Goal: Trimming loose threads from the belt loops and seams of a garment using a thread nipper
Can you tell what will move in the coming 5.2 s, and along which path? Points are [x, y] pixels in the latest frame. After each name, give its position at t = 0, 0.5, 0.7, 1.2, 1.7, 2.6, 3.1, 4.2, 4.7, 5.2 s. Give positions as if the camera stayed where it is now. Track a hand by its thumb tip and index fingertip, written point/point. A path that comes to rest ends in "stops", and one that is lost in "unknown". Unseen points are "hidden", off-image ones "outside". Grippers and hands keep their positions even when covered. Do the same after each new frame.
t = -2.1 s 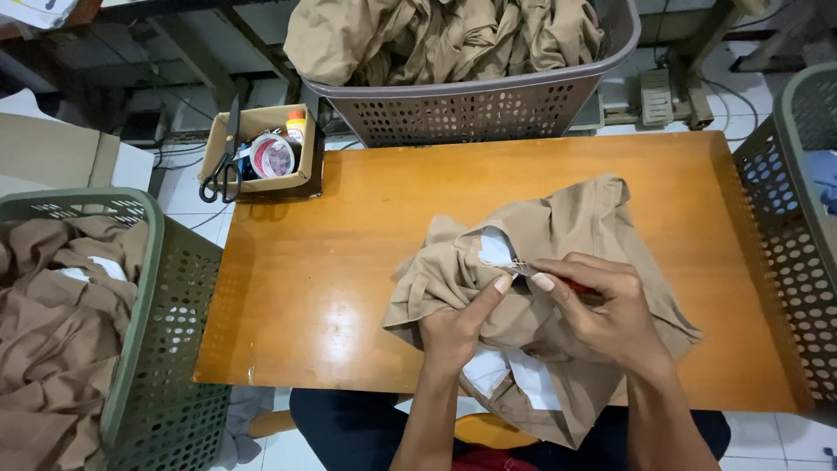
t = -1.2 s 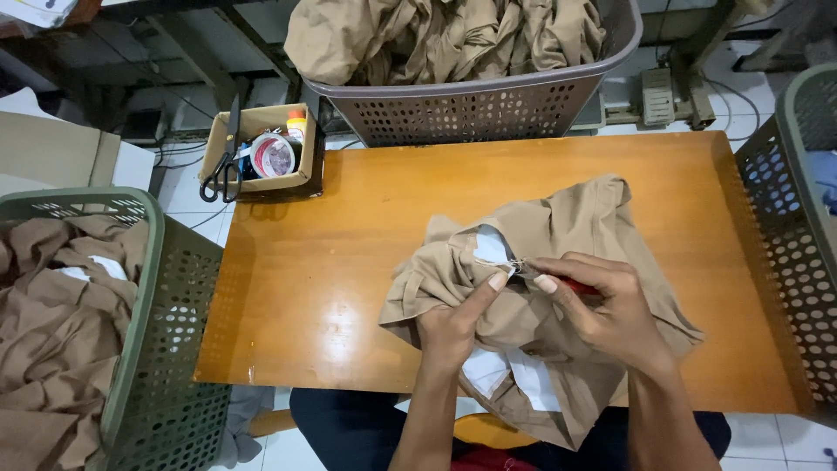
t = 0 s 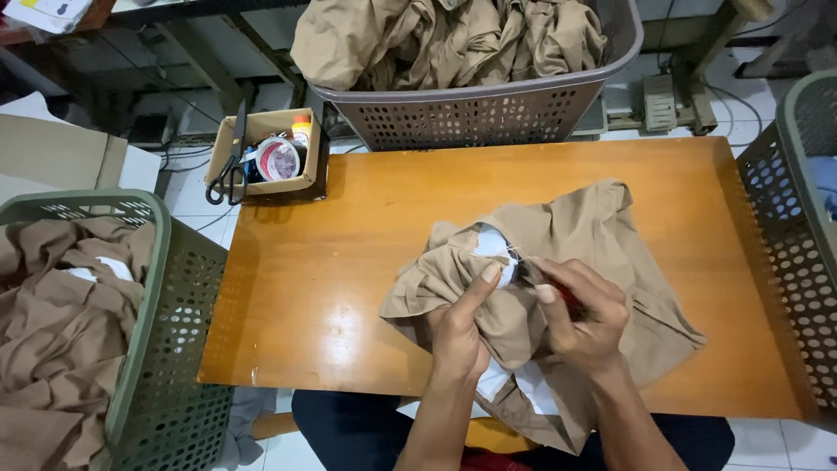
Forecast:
tan shorts with white pocket lining: [555, 254] [535, 308] [529, 303] [541, 291] [516, 326] [512, 322] [516, 308] [505, 308] [505, 308] [511, 321]
red thread nipper: [543, 281] [557, 280] [569, 279] [518, 447] [527, 288] [535, 284] [517, 276] [506, 276] [507, 276] [537, 299]
left hand: [498, 268]/[490, 256] [512, 276]/[499, 252] [503, 268]/[483, 247] [454, 246]/[444, 230] [474, 269]/[463, 238] [479, 269]/[464, 243] [476, 270]/[468, 248] [487, 273]/[476, 249] [487, 273]/[474, 246] [489, 280]/[482, 255]
right hand: [538, 279]/[531, 260] [517, 269]/[511, 266] [527, 266]/[523, 271] outside/[462, 446] [479, 283]/[484, 249] [494, 266]/[495, 264] [534, 273]/[508, 247] [511, 276]/[500, 260] [511, 274]/[502, 263] [498, 283]/[498, 271]

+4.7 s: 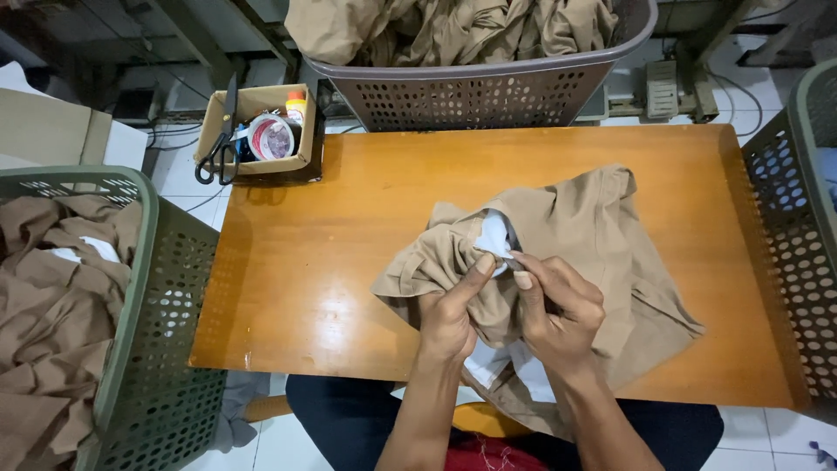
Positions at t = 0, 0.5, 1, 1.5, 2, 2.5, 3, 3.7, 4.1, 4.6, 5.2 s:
tan shorts with white pocket lining: [510, 298] [515, 311] [507, 297] [519, 307] [528, 309] [528, 313] [525, 323] [536, 323] [539, 322] [545, 316] [540, 314]
red thread nipper: [515, 266] [546, 289] [529, 276] [547, 283] [568, 290] [566, 305] [562, 304] [574, 287] [580, 298] [556, 289] [545, 283]
left hand: [492, 261]/[479, 233] [494, 269]/[486, 243] [496, 257]/[476, 234] [502, 316]/[484, 267] [493, 265]/[501, 277] [506, 279]/[505, 274] [506, 280]/[511, 267] [506, 274]/[515, 272] [509, 278]/[509, 273] [516, 280]/[513, 275] [518, 278]/[515, 272]
right hand: [520, 264]/[510, 252] [506, 272]/[506, 260] [538, 255]/[512, 246] [520, 266]/[518, 262] [532, 271]/[520, 264] [528, 274]/[527, 272] [518, 284]/[527, 254] [531, 262]/[524, 260] [530, 278]/[531, 249] [561, 296]/[565, 263] [553, 288]/[552, 272]

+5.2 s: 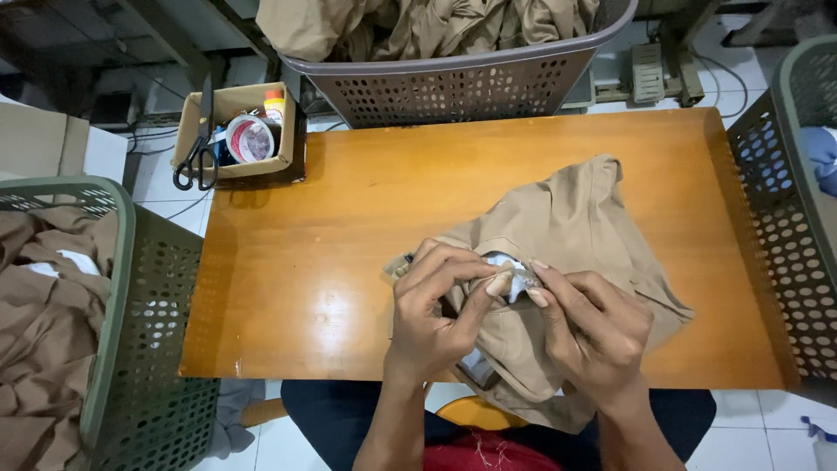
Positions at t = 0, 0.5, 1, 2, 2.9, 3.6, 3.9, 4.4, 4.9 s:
tan shorts with white pocket lining: [526, 314] [528, 314] [522, 316] [525, 315] [535, 274] [537, 276] [540, 263] [502, 302] [491, 312]
red thread nipper: [531, 280] [564, 290] [527, 287] [551, 300] [533, 306] [564, 309] [567, 297] [516, 260] [500, 255]
left hand: [503, 278]/[500, 272] [487, 282]/[491, 271] [488, 286]/[488, 277] [484, 287]/[493, 281] [489, 308]/[502, 305] [494, 305]/[502, 300] [483, 305]/[490, 292] [436, 272]/[434, 232] [437, 280]/[418, 248]
right hand: [540, 286]/[539, 269] [553, 287]/[535, 265] [531, 297]/[530, 270] [538, 302]/[531, 272] [549, 314]/[535, 289] [550, 311]/[543, 282] [514, 319]/[514, 280] [513, 266]/[507, 226] [476, 255]/[482, 240]

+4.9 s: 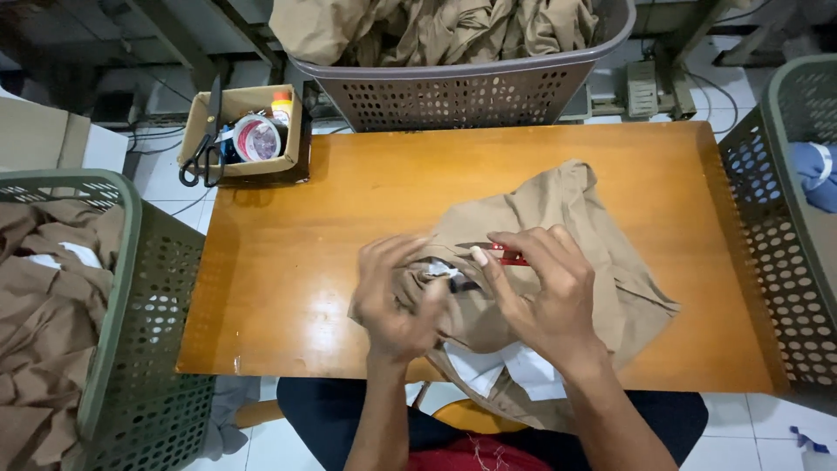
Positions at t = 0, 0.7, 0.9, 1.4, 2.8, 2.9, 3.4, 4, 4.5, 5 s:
tan shorts with white pocket lining: [494, 307] [545, 267] [555, 273] [506, 307] [512, 262] [512, 265] [514, 285] [504, 304] [508, 271] [503, 301]
red thread nipper: [504, 253] [466, 283] [477, 270] [526, 262] [519, 312] [527, 306] [543, 295] [536, 277] stops
left hand: [443, 276]/[425, 245] [414, 290]/[410, 284] [439, 285]/[414, 270] [441, 298]/[418, 269] [459, 295]/[447, 271] [451, 288]/[447, 279] [442, 285]/[444, 269] [464, 299]/[442, 272] [459, 281]/[445, 262] [456, 283]/[439, 266]
right hand: [480, 253]/[487, 238] [449, 301]/[441, 266] [461, 285]/[462, 265] [503, 266]/[499, 259] [475, 293]/[475, 292] [485, 292]/[484, 288] [490, 283]/[487, 253] [496, 257]/[491, 253] [476, 283]/[482, 243] [485, 264]/[487, 237]

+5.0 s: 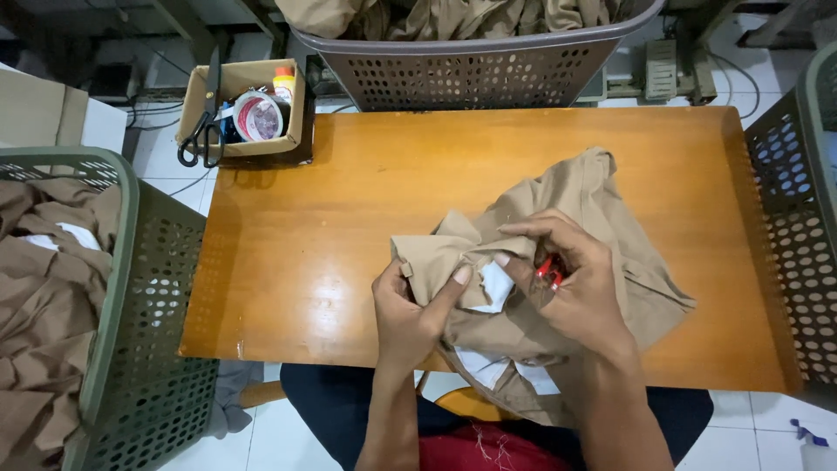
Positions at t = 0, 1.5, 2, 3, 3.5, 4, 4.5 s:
tan shorts with white pocket lining: [517, 298] [543, 259] [541, 249] [541, 253] [540, 250] [542, 247] [540, 272]
red thread nipper: [548, 273] [551, 333] [560, 316] [567, 314] [581, 312] [584, 307] [592, 305]
left hand: [467, 277]/[449, 259] [484, 294]/[478, 279] [486, 290]/[459, 270] [498, 293]/[471, 266] [487, 283]/[458, 261] [510, 292]/[470, 241] [508, 294]/[460, 250]
right hand: [499, 259]/[502, 230] [514, 294]/[510, 285] [514, 287]/[512, 288] [519, 288]/[519, 292] [534, 283]/[531, 291] [542, 273]/[539, 281] [559, 321]/[570, 248]

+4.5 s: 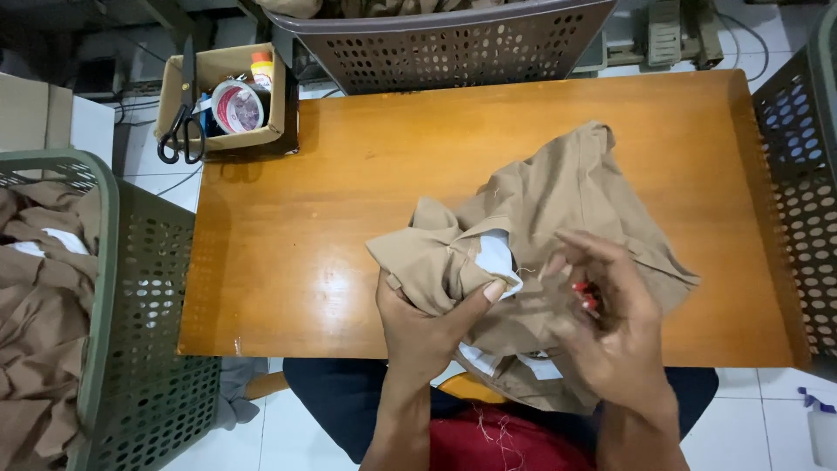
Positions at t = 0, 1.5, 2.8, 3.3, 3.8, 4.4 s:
red thread nipper: [585, 296] [584, 305] [555, 318] [545, 312] [552, 310] [513, 299]
left hand: [496, 287]/[445, 241] [495, 287]/[440, 248] [466, 295]/[444, 257] [476, 298]/[452, 258] [474, 289]/[439, 250] [482, 298]/[445, 254]
right hand: [550, 315]/[561, 235] [554, 305]/[551, 267] [497, 312]/[499, 265] [506, 296]/[501, 291] [533, 310]/[532, 265] [518, 308]/[515, 278]

